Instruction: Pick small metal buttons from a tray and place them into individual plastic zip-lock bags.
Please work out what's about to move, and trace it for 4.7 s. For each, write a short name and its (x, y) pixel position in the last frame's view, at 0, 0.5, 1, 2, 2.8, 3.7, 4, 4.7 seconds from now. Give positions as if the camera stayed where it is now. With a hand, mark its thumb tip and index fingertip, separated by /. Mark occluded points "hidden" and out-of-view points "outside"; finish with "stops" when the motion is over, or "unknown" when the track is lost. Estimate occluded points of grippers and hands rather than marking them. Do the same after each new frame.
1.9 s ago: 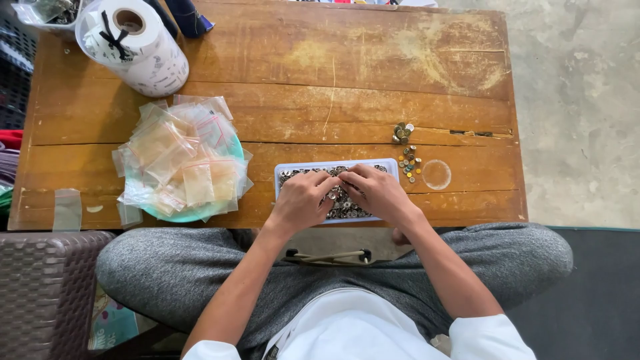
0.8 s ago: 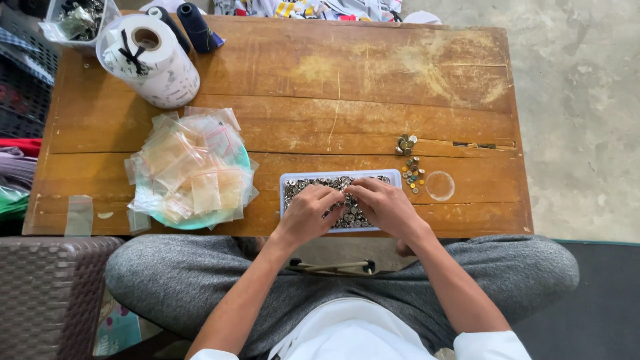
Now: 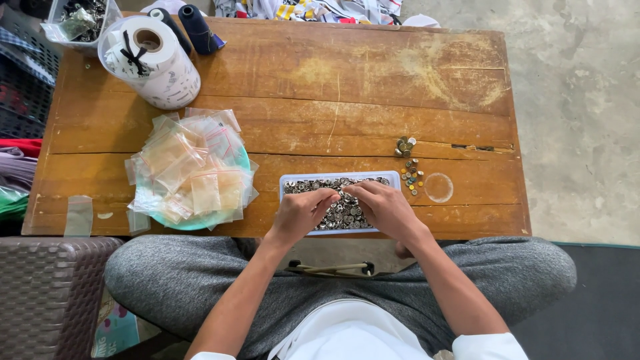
small clear zip-lock bag: hidden hidden hidden hidden hidden (305, 181) (338, 199) (339, 203)
left hand: (334, 197)/(338, 196) (307, 178)/(307, 179) (243, 167)/(228, 150) (207, 178)/(206, 141) (194, 161)/(182, 132) (318, 186)/(322, 163) (347, 209)/(351, 180) (352, 216)/(357, 182)
right hand: (362, 197)/(346, 192) (356, 194)/(346, 191) (355, 195)/(346, 191) (354, 197)/(344, 193) (354, 197)/(346, 193) (362, 194)/(350, 193) (359, 197)/(362, 190) (359, 197)/(352, 194)

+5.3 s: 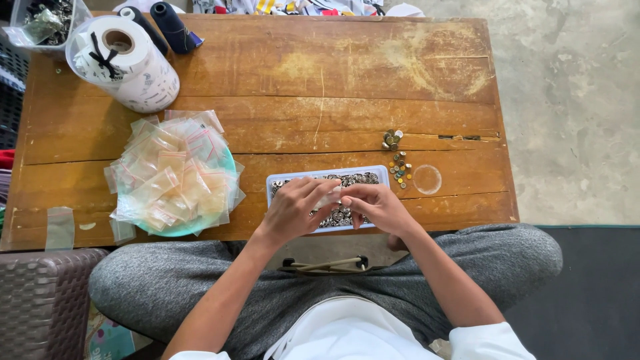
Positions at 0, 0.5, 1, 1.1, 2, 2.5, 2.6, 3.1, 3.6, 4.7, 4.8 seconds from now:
left hand: (338, 205)/(343, 183) (320, 200)/(323, 178) (337, 211)/(335, 181) (334, 209)/(331, 191) (330, 202)/(330, 179) (332, 205)/(327, 170) (333, 205)/(328, 172) (334, 205)/(328, 180) (338, 215)/(334, 190) (343, 210)/(336, 184) (342, 208)/(339, 182)
right hand: (344, 201)/(333, 197) (351, 203)/(338, 185) (341, 208)/(328, 199) (341, 208)/(328, 200) (354, 188)/(344, 178) (343, 198)/(338, 194) (344, 198)/(337, 190) (348, 197)/(342, 193) (343, 205)/(340, 203) (343, 197)/(336, 194) (340, 200)/(332, 194)

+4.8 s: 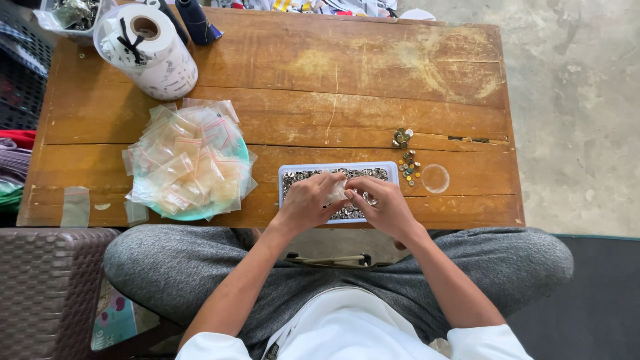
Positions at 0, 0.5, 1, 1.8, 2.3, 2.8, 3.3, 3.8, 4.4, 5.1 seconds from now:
small clear zip-lock bag: (336, 192) (335, 193) (334, 186) (341, 181) (338, 171) (333, 192) stops
left hand: (350, 201)/(348, 176) (346, 204)/(345, 179) (335, 201)/(335, 175) (320, 182)/(324, 169) (322, 185)/(323, 158) (342, 205)/(342, 178) (337, 202)/(340, 176) (343, 198)/(341, 175) (341, 198)/(339, 173) (344, 202)/(339, 179)
right hand: (349, 193)/(341, 187) (342, 203)/(331, 188) (358, 191)/(346, 178) (364, 186)/(353, 168) (361, 184)/(352, 160) (347, 210)/(331, 180) (346, 207)/(332, 182) (349, 201)/(341, 190) (354, 189)/(347, 187) (353, 185)/(349, 181)

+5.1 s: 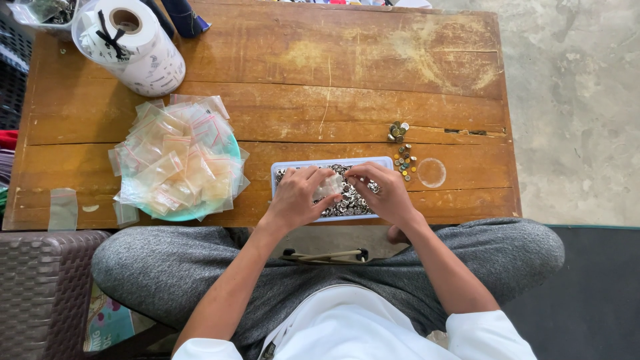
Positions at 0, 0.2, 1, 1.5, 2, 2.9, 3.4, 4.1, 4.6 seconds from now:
right hand: (350, 180)/(345, 176) (347, 191)/(342, 181) (353, 189)/(350, 185) (351, 184)/(340, 178) (345, 185)/(342, 182) (342, 184)/(337, 181) (342, 192)/(340, 190) (348, 182)/(340, 176) (353, 181)/(345, 172)

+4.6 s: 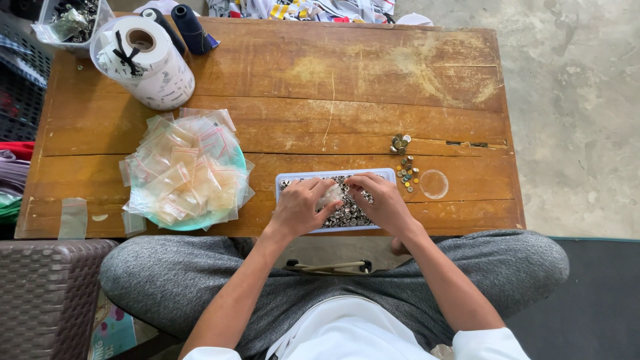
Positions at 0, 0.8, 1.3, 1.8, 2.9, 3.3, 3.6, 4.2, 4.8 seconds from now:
small clear zip-lock bag: (330, 195) (329, 196) (329, 195) (328, 195) (325, 190) (319, 186) (323, 190) (327, 193) (327, 196)
left hand: (341, 202)/(336, 184) (339, 203)/(336, 185) (340, 202)/(335, 183) (339, 203)/(335, 184) (341, 198)/(338, 186) (333, 190)/(334, 186) (337, 195)/(334, 182) (336, 201)/(333, 182) (336, 205)/(333, 185)
right hand: (354, 191)/(346, 182) (353, 192)/(345, 187) (351, 193)/(345, 189) (354, 192)/(346, 187) (352, 189)/(346, 180) (341, 203)/(336, 195) (345, 199)/(339, 194) (349, 193)/(343, 189) (348, 192)/(338, 187)

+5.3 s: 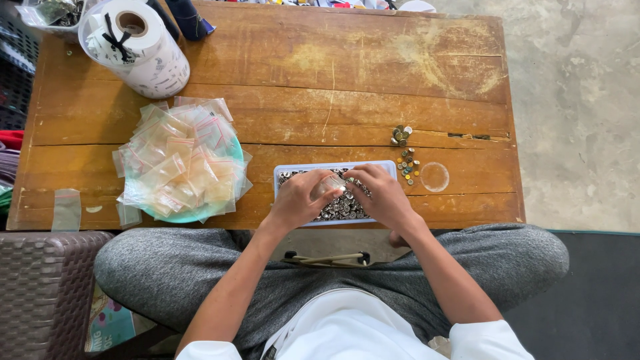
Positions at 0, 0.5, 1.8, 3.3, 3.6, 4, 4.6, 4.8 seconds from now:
small clear zip-lock bag: (330, 186) (329, 188) (322, 184) (344, 214) (344, 192) (343, 182) stops
left hand: (341, 193)/(335, 178) (344, 196)/(337, 176) (337, 184)/(332, 176) (356, 218)/(351, 203) (358, 195)/(351, 178) (356, 187)/(351, 171) stops
right hand: (349, 185)/(345, 175) (348, 194)/(346, 193) (331, 203)/(329, 198) (357, 204)/(368, 201) (358, 183)/(362, 181) (357, 183)/(355, 181) (357, 179)/(351, 171) (360, 172)/(353, 165)

